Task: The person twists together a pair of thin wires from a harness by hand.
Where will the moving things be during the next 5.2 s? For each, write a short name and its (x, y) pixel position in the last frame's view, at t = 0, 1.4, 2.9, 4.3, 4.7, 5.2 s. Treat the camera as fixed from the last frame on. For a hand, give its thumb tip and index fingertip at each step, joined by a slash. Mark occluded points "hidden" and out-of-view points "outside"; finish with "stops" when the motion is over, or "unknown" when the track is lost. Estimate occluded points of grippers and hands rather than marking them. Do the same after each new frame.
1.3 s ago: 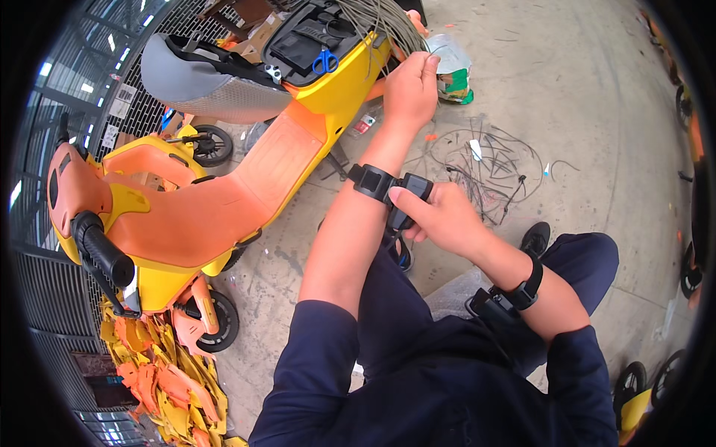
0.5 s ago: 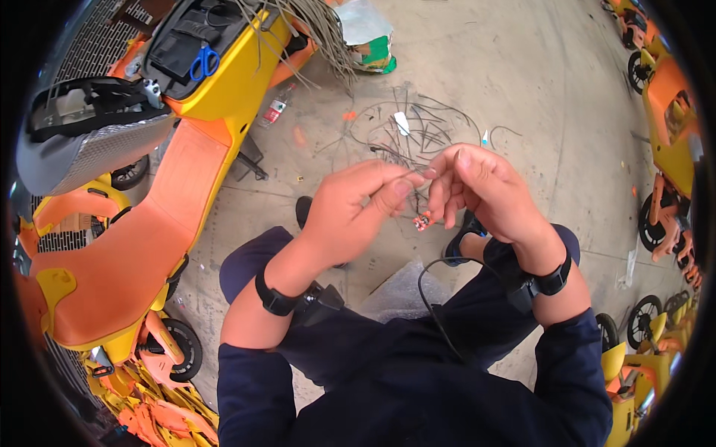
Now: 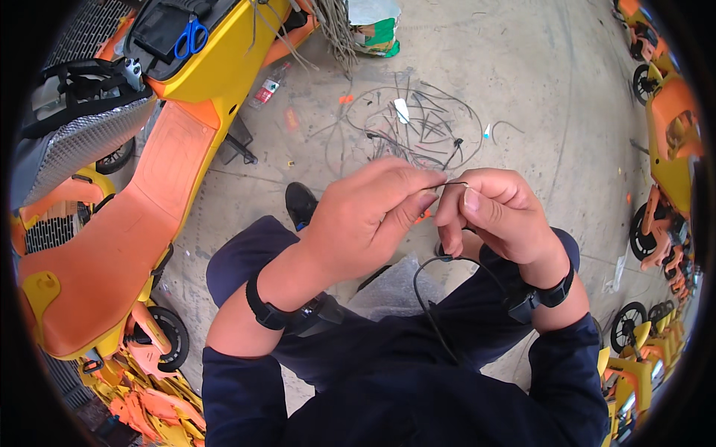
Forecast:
thin black wires with small orange connector: (446, 183) (433, 196) (437, 220) (445, 195) (428, 220) (444, 243)
left hand: (425, 196)/(437, 177) (421, 190)/(408, 193) (412, 192)/(410, 234) (424, 200)/(436, 185) (444, 236)/(407, 226) (443, 230)/(426, 256)
right hand: (466, 193)/(441, 221) (441, 211)/(440, 211) (454, 232)/(444, 250) (456, 208)/(439, 223) (437, 237)/(434, 234) (446, 258)/(442, 268)

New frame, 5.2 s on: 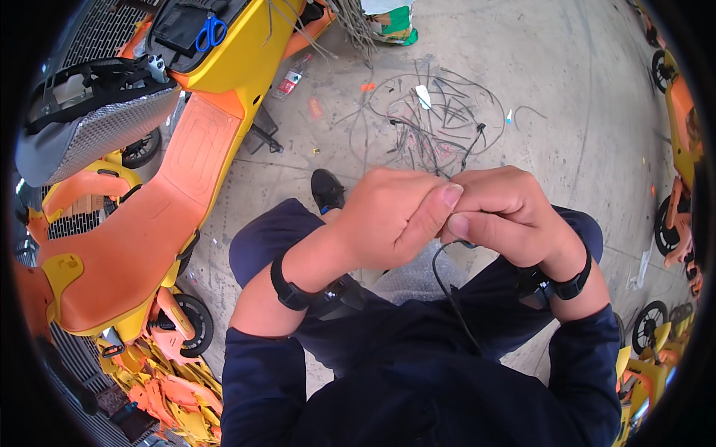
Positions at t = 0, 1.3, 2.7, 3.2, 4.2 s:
thin black wires with small orange connector: (456, 209) (445, 195) (459, 184) (467, 197) (470, 181)
left hand: (454, 194)/(440, 223) (442, 203)/(421, 214) (433, 189)/(449, 173) (436, 198)/(461, 186) (431, 191)/(461, 175)
right hand: (459, 224)/(456, 235) (449, 229)/(448, 231) (479, 191)/(462, 227) (477, 207)/(471, 237) (489, 197)/(464, 203)

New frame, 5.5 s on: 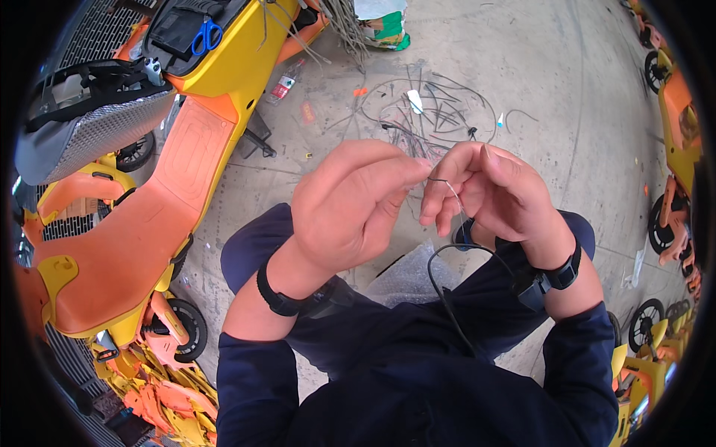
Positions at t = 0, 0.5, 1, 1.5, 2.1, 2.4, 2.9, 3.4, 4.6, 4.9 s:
thin black wires with small orange connector: (436, 180) (447, 174) (443, 183) (438, 188) (432, 194) (435, 191) (432, 193) (435, 192) (430, 201) (429, 197)
left hand: (406, 175)/(418, 164) (417, 182)/(435, 168) (424, 188)/(437, 172) (419, 183)/(429, 167) (417, 182)/(423, 172) (421, 182)/(423, 173) (420, 184)/(424, 177) (421, 183)/(424, 177) (424, 195)/(411, 202) (420, 181)/(417, 207)
right hand: (487, 158)/(442, 195) (471, 182)/(450, 195) (453, 207)/(442, 192) (445, 195)/(441, 183) (443, 199)/(439, 189) (445, 197)/(440, 187) (446, 199)/(442, 191) (447, 195)/(444, 187) (443, 211)/(437, 205) (446, 208)/(437, 205)

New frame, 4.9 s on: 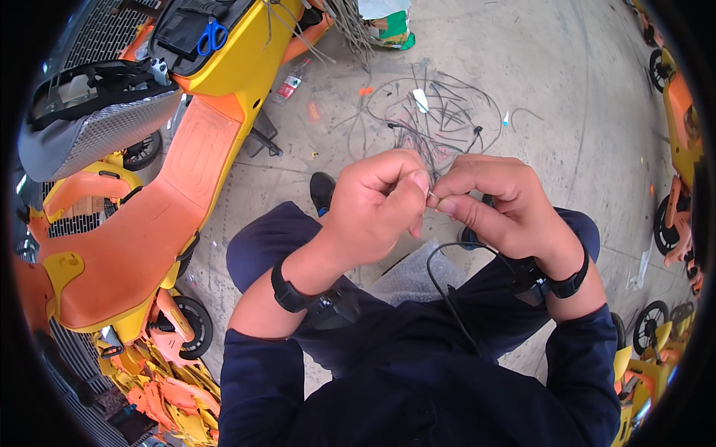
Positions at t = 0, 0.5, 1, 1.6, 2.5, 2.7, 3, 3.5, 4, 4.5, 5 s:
thin black wires with small orange connector: (432, 193) (431, 190) (449, 175) (450, 178) (446, 205) (445, 200) (442, 192) (440, 175) (459, 163) (453, 178) (446, 188)
left hand: (422, 178)/(419, 203) (409, 161)/(408, 194) (433, 176)/(446, 171) (428, 185)/(439, 171) (437, 190)/(428, 230) (425, 179)/(431, 228) (412, 166)/(421, 225) (397, 146)/(407, 204) (446, 183)/(456, 151) (433, 181)/(446, 163) (446, 201)/(430, 184)
right hand: (449, 205)/(439, 202) (454, 207)/(443, 204) (464, 190)/(454, 190) (470, 179)/(454, 191) (457, 213)/(451, 225) (465, 202)/(456, 218) (472, 196)/(465, 214) (486, 177)/(483, 200) (504, 169)/(487, 196) (469, 198)/(456, 200) (452, 204)/(445, 203)

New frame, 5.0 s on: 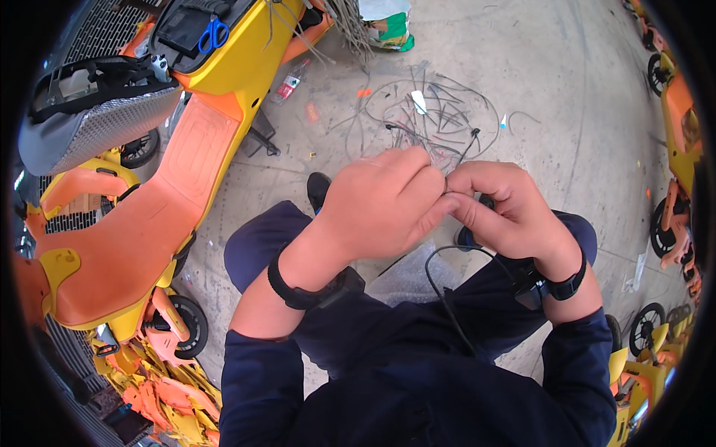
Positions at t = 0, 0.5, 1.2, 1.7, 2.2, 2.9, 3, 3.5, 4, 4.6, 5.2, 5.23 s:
thin black wires with small orange connector: (445, 188) (441, 207) (441, 196) (431, 177) (457, 178) (449, 178) (448, 183) (444, 169) (437, 175) (433, 184) (437, 201) (436, 201)
left hand: (445, 201)/(430, 183) (436, 189)/(418, 205) (407, 150)/(421, 202) (379, 126)/(385, 180) (426, 159)/(451, 158) (428, 182)/(439, 169) (430, 184)/(437, 171) (446, 186)/(434, 163) (446, 187)/(415, 181) (431, 184)/(411, 197) (429, 191)/(414, 215) (430, 191)/(415, 216)
right hand: (451, 204)/(444, 202) (450, 220)/(439, 224) (470, 225)/(453, 233) (487, 220)/(462, 232) (508, 200)/(487, 220) (467, 195)/(449, 199) (464, 200)/(447, 204) (450, 185)/(437, 185) (446, 187)/(439, 186) (437, 200)/(432, 205) (452, 219)/(437, 223) (452, 220)/(437, 225)

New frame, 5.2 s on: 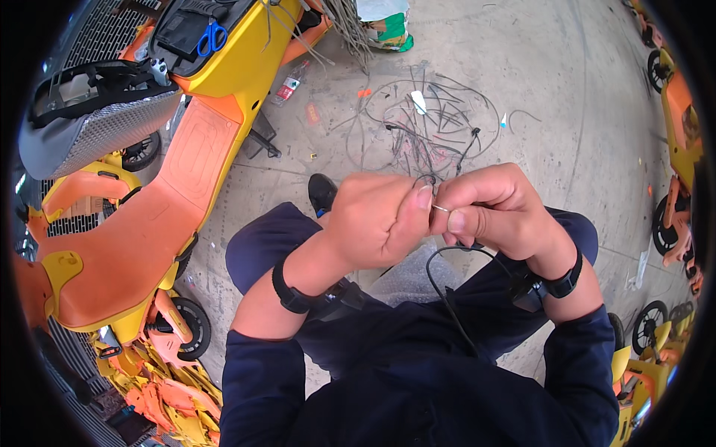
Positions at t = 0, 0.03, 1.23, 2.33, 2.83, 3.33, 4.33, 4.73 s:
thin black wires with small orange connector: (434, 201) (434, 201) (454, 199) (442, 185) stops
left hand: (427, 191)/(412, 215) (427, 192)/(413, 217) (424, 163)/(434, 135) (427, 189)/(430, 177) (425, 178)/(418, 177) (417, 174)/(420, 151) (416, 183)/(430, 174) (422, 189)/(428, 175)
right hand: (449, 219)/(435, 224) (450, 221)/(435, 225) (494, 192)/(471, 213) (454, 181)/(443, 178) (448, 205)/(432, 211) (450, 195)/(436, 199) (451, 200)/(448, 197) (453, 194)/(448, 193)

